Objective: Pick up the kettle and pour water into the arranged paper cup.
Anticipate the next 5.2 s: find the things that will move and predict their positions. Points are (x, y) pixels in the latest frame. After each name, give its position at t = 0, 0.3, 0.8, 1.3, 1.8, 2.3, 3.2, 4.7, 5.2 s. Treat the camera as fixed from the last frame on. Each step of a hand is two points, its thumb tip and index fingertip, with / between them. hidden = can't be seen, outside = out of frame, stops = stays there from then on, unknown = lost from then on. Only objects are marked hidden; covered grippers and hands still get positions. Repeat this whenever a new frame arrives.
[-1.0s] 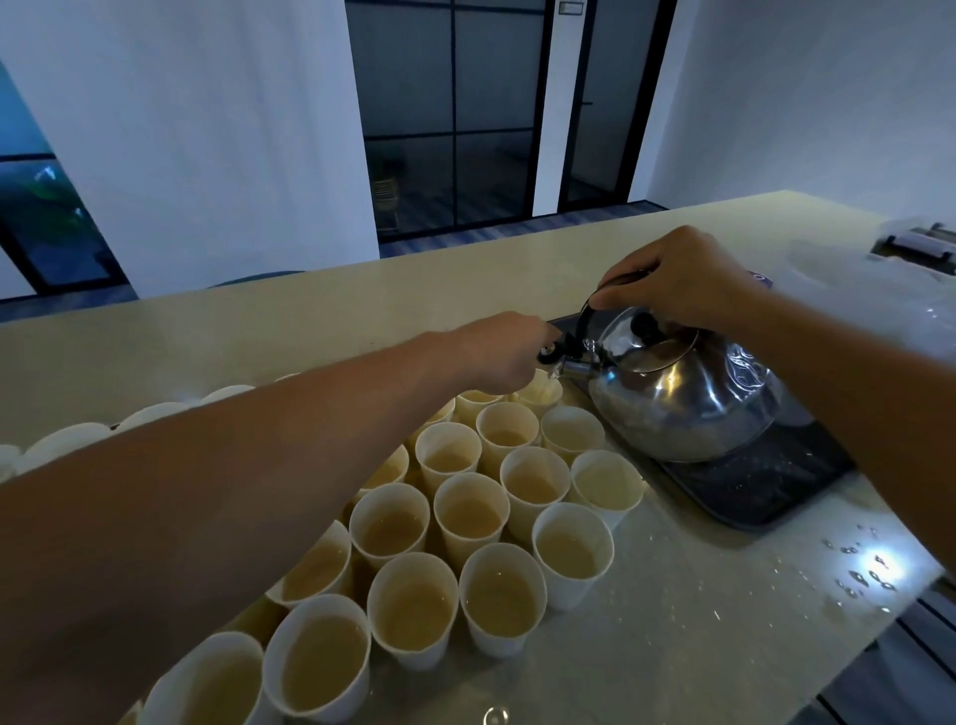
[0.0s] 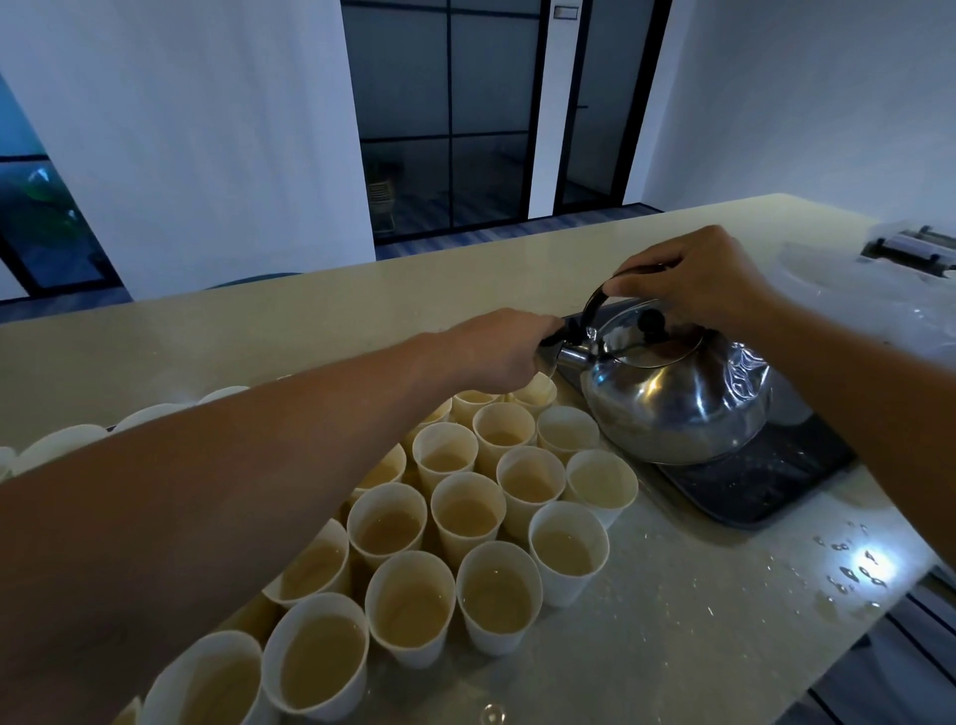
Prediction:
stainless steel kettle with black handle: (675, 383) (700, 394) (724, 407) (740, 412) (735, 419) (772, 447) (811, 458) (777, 482) (768, 462)
left hand: (530, 357)/(564, 319) (569, 351)/(585, 315) (574, 377)/(594, 366) (589, 371)/(606, 369) (601, 380)/(607, 368) (638, 406)/(628, 393) (656, 427)/(642, 413) (685, 420)/(695, 355) (691, 405)/(692, 348)
right hand: (609, 284)/(613, 274) (625, 294)/(629, 282) (626, 324)/(628, 312) (631, 334)/(632, 322) (646, 330)/(649, 317) (676, 352)/(671, 337) (688, 373)/(683, 356) (785, 362)/(813, 405) (776, 344)/(807, 385)

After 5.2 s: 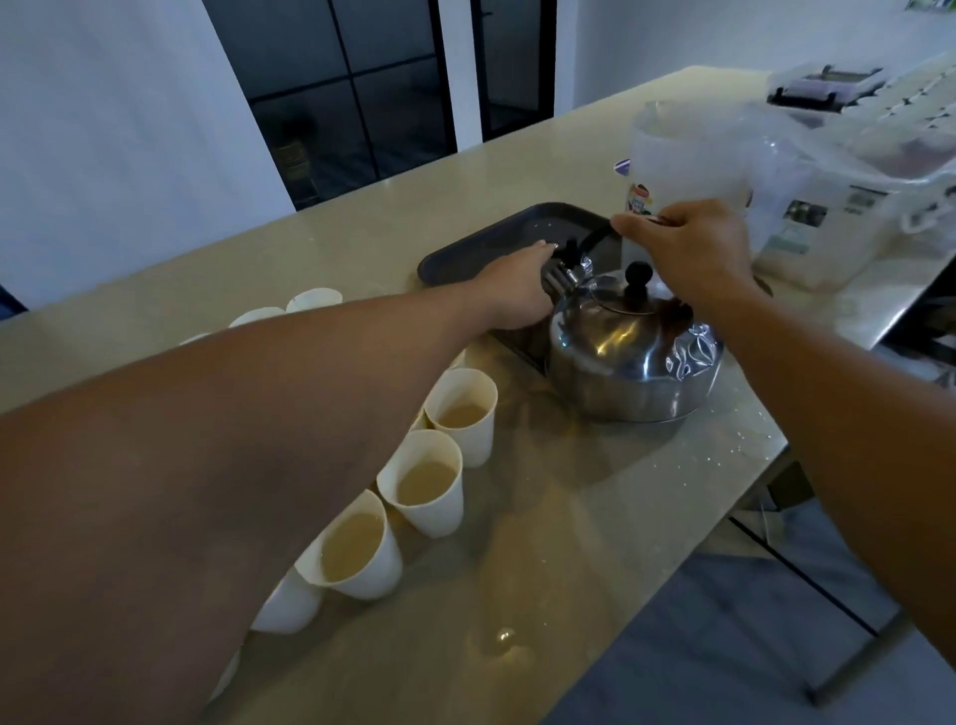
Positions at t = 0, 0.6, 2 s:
stainless steel kettle with black handle: (633, 341) (630, 329) (606, 315)
left hand: (552, 299)/(549, 239) (589, 330)/(570, 314) (603, 346)/(563, 321)
right hand: (615, 211)/(653, 249) (606, 208)/(638, 236) (602, 205)/(619, 237)

